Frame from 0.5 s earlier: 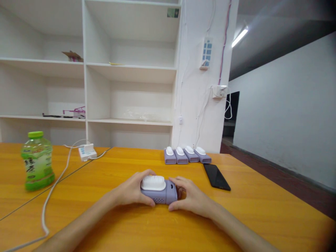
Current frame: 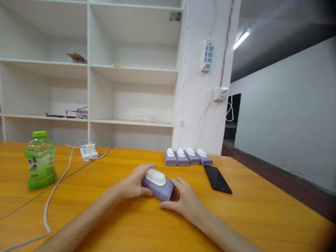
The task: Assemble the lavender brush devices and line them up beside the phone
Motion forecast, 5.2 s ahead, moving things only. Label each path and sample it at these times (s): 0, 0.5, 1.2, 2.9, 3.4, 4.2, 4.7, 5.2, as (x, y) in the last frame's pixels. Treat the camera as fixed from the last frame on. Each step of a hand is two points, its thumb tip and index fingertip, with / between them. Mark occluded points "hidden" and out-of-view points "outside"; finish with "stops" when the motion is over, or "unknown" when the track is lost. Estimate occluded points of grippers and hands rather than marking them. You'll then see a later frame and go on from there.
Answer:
lavender brush body with white top: (156, 183) (155, 175) (161, 155) stops
lavender end cap with spring: (167, 192) (152, 188) (160, 162) stops
left hand: (150, 195)/(155, 169) (154, 193)/(157, 167) (161, 163)/(158, 151) (156, 171)/(152, 169) stops
right hand: (162, 208)/(166, 182) (166, 202)/(161, 185) (167, 201)/(161, 191) (216, 167)/(223, 179) (222, 175)/(232, 186) (217, 182)/(231, 197) (217, 179)/(231, 197) (226, 173)/(232, 185)

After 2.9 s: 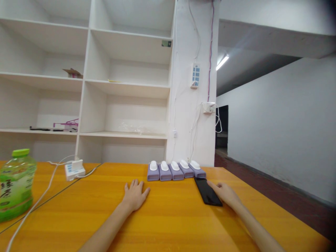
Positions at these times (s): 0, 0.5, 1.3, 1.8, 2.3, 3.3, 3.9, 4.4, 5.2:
black smartphone: (207, 192) (207, 192) (207, 192) (207, 192) (207, 192) (207, 192) (207, 192) (203, 190) (182, 209)
left hand: (149, 188)/(145, 186) (149, 188)/(145, 186) (149, 188)/(145, 186) (149, 188)/(145, 185) (149, 188)/(145, 185) (148, 188)/(143, 186) (148, 187)/(143, 186) (147, 188)/(143, 188) (168, 189)/(168, 190)
right hand: (209, 181)/(216, 193) (215, 189)/(225, 200) (211, 197)/(225, 213) (211, 193)/(225, 213) (219, 186)/(225, 200) (221, 189)/(221, 191) (214, 187)/(213, 182) (201, 196)/(202, 186) (179, 214)/(184, 189)

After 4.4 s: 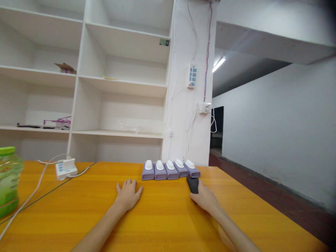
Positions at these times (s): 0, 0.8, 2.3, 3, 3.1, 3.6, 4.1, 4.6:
black smartphone: (196, 188) (175, 208) (152, 224) stops
left hand: (142, 187)/(137, 187) (162, 188)/(162, 189) (147, 202)/(154, 195) stops
right hand: (194, 195)/(196, 184) (173, 212)/(178, 188) (161, 195)/(155, 200) (159, 199)/(155, 201) (159, 201)/(155, 201) stops

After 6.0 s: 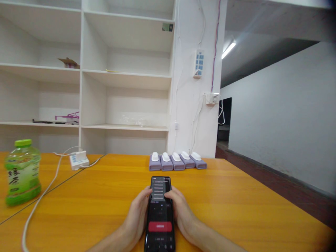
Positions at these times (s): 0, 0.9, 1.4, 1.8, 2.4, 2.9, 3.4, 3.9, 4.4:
left hand: (155, 189)/(160, 187) (154, 188)/(162, 189) (153, 186)/(160, 188) stops
right hand: (165, 194)/(161, 189) (166, 195)/(162, 191) (165, 206)/(159, 191) (168, 225)/(158, 191) (165, 208)/(159, 192) (165, 226)/(157, 190) (160, 182)/(162, 191) (161, 184)/(162, 192) (162, 185)/(162, 192)

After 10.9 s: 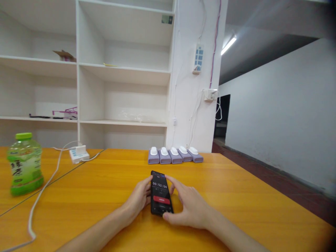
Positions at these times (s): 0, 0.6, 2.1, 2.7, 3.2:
black smartphone: (161, 193) (166, 191) (202, 174) stops
left hand: (156, 177)/(163, 180) (155, 180)/(157, 176) (145, 168)/(137, 164) (132, 156)/(131, 155) (121, 157)/(117, 157)
right hand: (169, 218)/(166, 177) (166, 204)/(170, 174) (225, 167)/(228, 167) (226, 164)/(226, 164) unknown

